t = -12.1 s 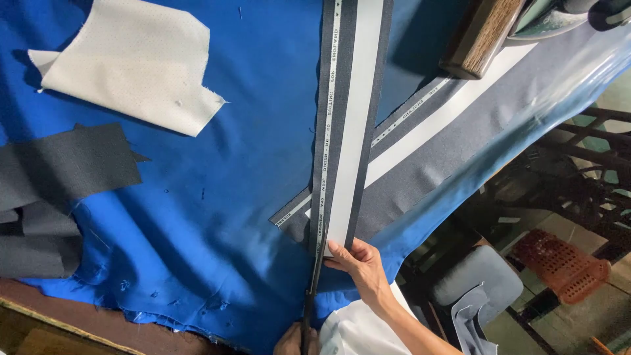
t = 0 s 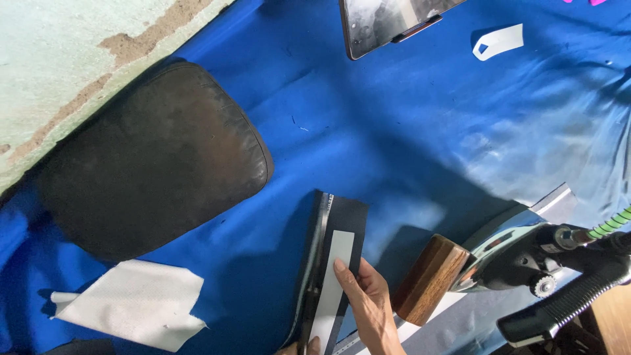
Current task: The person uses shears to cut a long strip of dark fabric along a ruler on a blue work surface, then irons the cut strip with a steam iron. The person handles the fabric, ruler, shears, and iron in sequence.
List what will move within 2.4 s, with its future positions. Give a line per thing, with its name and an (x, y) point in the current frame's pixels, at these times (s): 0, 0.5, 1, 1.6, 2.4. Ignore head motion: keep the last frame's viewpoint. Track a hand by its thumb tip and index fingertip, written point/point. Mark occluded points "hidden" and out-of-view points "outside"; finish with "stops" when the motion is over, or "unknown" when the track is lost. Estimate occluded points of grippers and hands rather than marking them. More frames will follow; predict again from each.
dark fabric strip with straight white interfacing: (333, 281) (331, 268) (331, 268) (352, 256) (346, 243)
narrow printed selvedge offcut: hidden (250, 316) (236, 307) (161, 304) (161, 304)
right hand: (339, 259)/(333, 251) outside/(263, 347) outside outside outside

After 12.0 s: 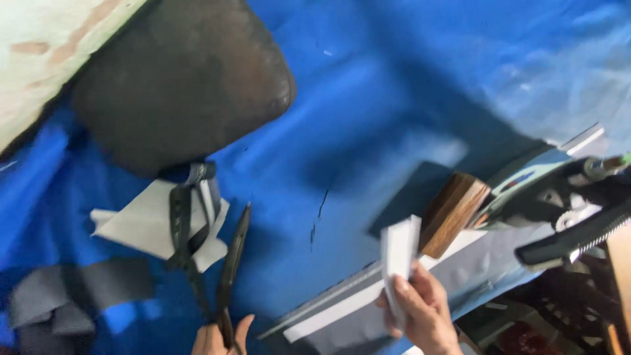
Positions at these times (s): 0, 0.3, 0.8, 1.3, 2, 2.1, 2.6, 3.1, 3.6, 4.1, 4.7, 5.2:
large metal tailor's shears: (225, 301) (232, 289) (234, 300) stops
dark fabric strip with straight white interfacing: (399, 271) (418, 308) (362, 285) (383, 292) (592, 334) outside outside outside stops
wooden block: (454, 215) (454, 215) (454, 215) (454, 215) (454, 215) (454, 215) (454, 215) (454, 215) (400, 231) (517, 221) (462, 223) (310, 171)
steam iron: (557, 207) (557, 207) (557, 207) (557, 207) (557, 207) (557, 207) (557, 207) (557, 207) (560, 205) outside outside outside
left hand: (251, 319)/(228, 344) (239, 326)/(238, 320) (335, 249)/(333, 251) (324, 222)/(324, 229) outside outside outside (511, 304)/(501, 297) (424, 253)/(413, 227) (571, 242)/(580, 211) (508, 241)/(533, 213) (516, 268)/(501, 251)
right hand: (396, 279)/(388, 273) (450, 321)/(435, 309) (482, 348)/(491, 354) outside outside outside outside outside (544, 253)/(550, 226) outside outside outside

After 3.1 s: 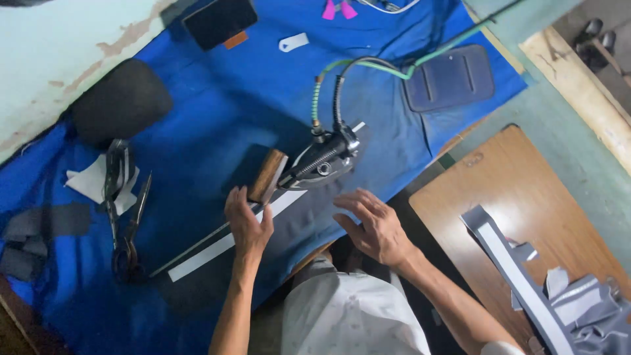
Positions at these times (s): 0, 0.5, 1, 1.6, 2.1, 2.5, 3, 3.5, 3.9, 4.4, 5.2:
wooden block: (268, 176) (245, 188) (301, 171) (291, 186) (183, 143) stops
steam iron: (323, 163) (315, 155) (384, 95) (438, 88) (434, 79) (434, 79) (434, 79) (434, 79) (434, 79) (434, 79) (435, 85)
small white interfacing tab: (293, 42) (293, 42) (293, 42) (293, 42) (294, 39) (302, 65) (330, 164) stops
left hand: (267, 201)/(247, 187) (250, 195)/(234, 172) (312, 170)/(304, 148) (297, 183)/(297, 159) (275, 183)/(268, 175) (275, 214)/(272, 208) (319, 167)/(324, 172) (309, 168)/(314, 173) (312, 164)/(309, 159) (330, 176)/(325, 159) (328, 175)/(328, 159)
right hand: (335, 218)/(332, 205) (299, 179)/(303, 163) (357, 93)/(382, 92) (428, 69)/(446, 80) (304, 42)/(297, 32) (295, 59)/(300, 55) (336, 154)/(343, 151) (340, 171)/(331, 158) (343, 172)/(333, 161) (429, 76)/(430, 60) (420, 62)/(431, 77)

